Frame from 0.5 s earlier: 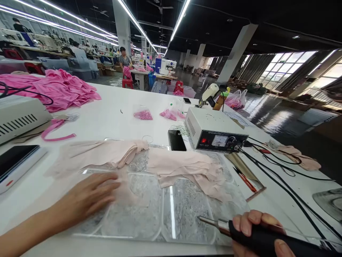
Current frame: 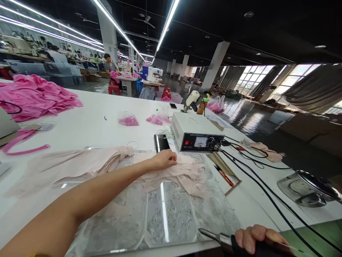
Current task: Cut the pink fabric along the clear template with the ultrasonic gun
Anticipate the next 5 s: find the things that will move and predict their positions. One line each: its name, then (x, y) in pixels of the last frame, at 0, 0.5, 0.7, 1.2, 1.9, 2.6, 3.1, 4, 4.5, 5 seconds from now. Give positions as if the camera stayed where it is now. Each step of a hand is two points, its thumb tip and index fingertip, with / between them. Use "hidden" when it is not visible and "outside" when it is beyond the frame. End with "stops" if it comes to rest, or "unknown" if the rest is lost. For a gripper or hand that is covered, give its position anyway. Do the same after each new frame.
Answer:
black ultrasonic gun: (254, 236) (271, 246) (279, 251) (267, 240) (258, 223) (244, 207) (234, 200) (231, 197) (227, 194) (225, 193)
pale pink fabric piece: (168, 168) (161, 169) (157, 188) (143, 207) (140, 212) (140, 207) (140, 209) stops
left hand: (178, 162)/(178, 157) (178, 177)/(173, 181) (168, 207)/(161, 213) (162, 219)/(170, 210) (165, 209)/(174, 200) (166, 204)/(173, 197) (166, 203)/(171, 196) (170, 198)/(176, 197) (168, 199)/(174, 197) (166, 200)/(174, 195)

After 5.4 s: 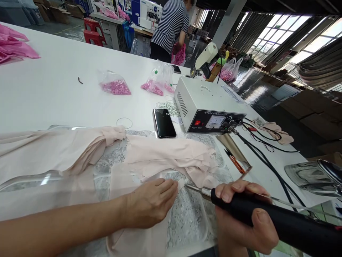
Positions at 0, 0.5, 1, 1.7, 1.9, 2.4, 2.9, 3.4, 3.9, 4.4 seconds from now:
black ultrasonic gun: (275, 218) (273, 218) (275, 219) (274, 218) (274, 218) (276, 219) (276, 218) (273, 214) (268, 206) (269, 208)
right hand: (256, 210)/(250, 192) (253, 208)/(246, 190) (257, 212)/(249, 192) (257, 211)/(249, 192) (257, 210)/(249, 192) (260, 210)/(251, 191) (258, 209)/(250, 191) (250, 202)/(246, 194) (245, 195)/(242, 184) (244, 193)/(241, 185)

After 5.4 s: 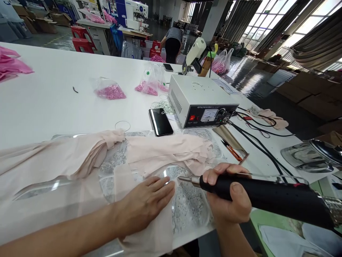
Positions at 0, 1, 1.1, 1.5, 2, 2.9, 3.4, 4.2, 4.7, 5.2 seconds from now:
black ultrasonic gun: (259, 197) (253, 195) (260, 198) (259, 200) (260, 192) (298, 226) (310, 237) (312, 238) (320, 247) (325, 253)
pale pink fabric piece: (142, 210) (142, 211) (143, 210) (142, 210) (142, 210) (144, 216) (148, 222) (144, 213) (142, 211) (143, 209)
left hand: (164, 201)/(176, 193) (164, 201)/(176, 193) (164, 201)/(176, 193) (164, 201)/(176, 193) (164, 198)/(176, 192) (160, 251)/(167, 221) (165, 243)/(173, 222) (165, 235)/(170, 221) (164, 234)/(167, 217) (178, 235)/(177, 211)
right hand: (233, 180)/(230, 172) (227, 183)/(223, 177) (233, 186)/(228, 179) (232, 188)/(228, 182) (233, 182)/(229, 175) (265, 213)/(255, 199) (272, 224)/(264, 209) (275, 228)/(264, 215) (282, 234)/(269, 218) (288, 243)/(276, 229)

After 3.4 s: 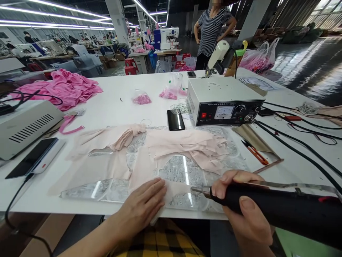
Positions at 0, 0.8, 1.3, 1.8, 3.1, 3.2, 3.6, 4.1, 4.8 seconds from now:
black ultrasonic gun: (278, 209) (284, 214) (282, 215) (285, 221) (283, 232) (285, 231) (283, 226) (255, 205) (236, 194)
pale pink fabric piece: (150, 183) (148, 177) stops
left hand: (159, 201)/(168, 191) (160, 196)/(167, 190) (161, 196)/(166, 188) (172, 203)/(175, 186) (176, 218)/(179, 188) (180, 222)/(182, 189) (182, 233)/(187, 191) (182, 236)/(187, 191) (184, 236)/(186, 190)
right hand: (243, 195)/(239, 183) (248, 200)/(240, 189) (247, 201)/(240, 189) (251, 209)/(243, 197) (252, 220)/(246, 205) (252, 220)/(246, 206) (255, 217)/(246, 203) (238, 202)/(229, 189) (217, 192)/(213, 185)

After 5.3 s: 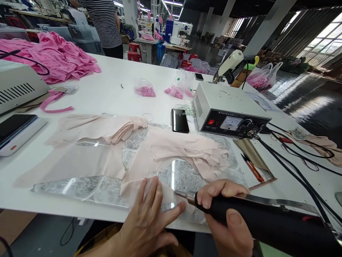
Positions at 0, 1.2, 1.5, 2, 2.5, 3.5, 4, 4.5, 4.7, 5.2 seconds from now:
black ultrasonic gun: (259, 218) (242, 206) (241, 203) (231, 200) (226, 196) (277, 235) outside outside outside outside
pale pink fabric piece: (143, 178) (143, 178) (144, 178) (144, 177) (144, 177) (146, 187) (152, 173) (149, 171) stops
left hand: (179, 244)/(188, 200) (177, 244)/(187, 201) (177, 240)/(186, 200) (176, 241)/(185, 201) (178, 241)/(187, 200) (147, 189)/(162, 183) (176, 176)/(181, 170) (166, 193)/(175, 196) (168, 193)/(175, 194) (175, 194)/(177, 193)
right hand: (232, 209)/(227, 199) (213, 195)/(210, 191) (213, 192)/(209, 186) (201, 186)/(200, 184) (199, 184)/(197, 177) (255, 220)/(243, 204) (288, 245)/(274, 223) (267, 248)/(255, 226) (260, 247)/(250, 225) (268, 249)/(257, 224)

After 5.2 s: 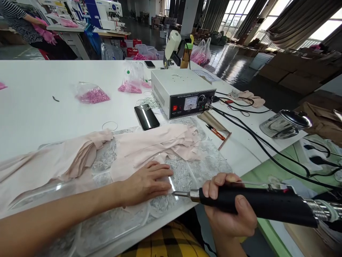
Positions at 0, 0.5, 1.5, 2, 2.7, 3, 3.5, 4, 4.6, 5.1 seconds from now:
black ultrasonic gun: (256, 203) (256, 206) (256, 210) (260, 210) (252, 209) (253, 209) (257, 216) (273, 225) (248, 204) (244, 200)
left hand: (168, 192)/(170, 189) (166, 195)/(172, 196) (163, 194)/(169, 195) (163, 195)/(168, 195) (163, 195)/(168, 196) (162, 195)/(169, 195) (162, 194)/(169, 196) (161, 195)/(171, 195) stops
right hand: (241, 196)/(230, 182) (237, 198)/(228, 185) (237, 201)/(229, 187) (244, 203)/(233, 187) (231, 201)/(225, 192) (233, 202)/(225, 190) (233, 206)/(224, 194) (241, 210)/(233, 194) (226, 195)/(219, 183) (222, 193)/(215, 183)

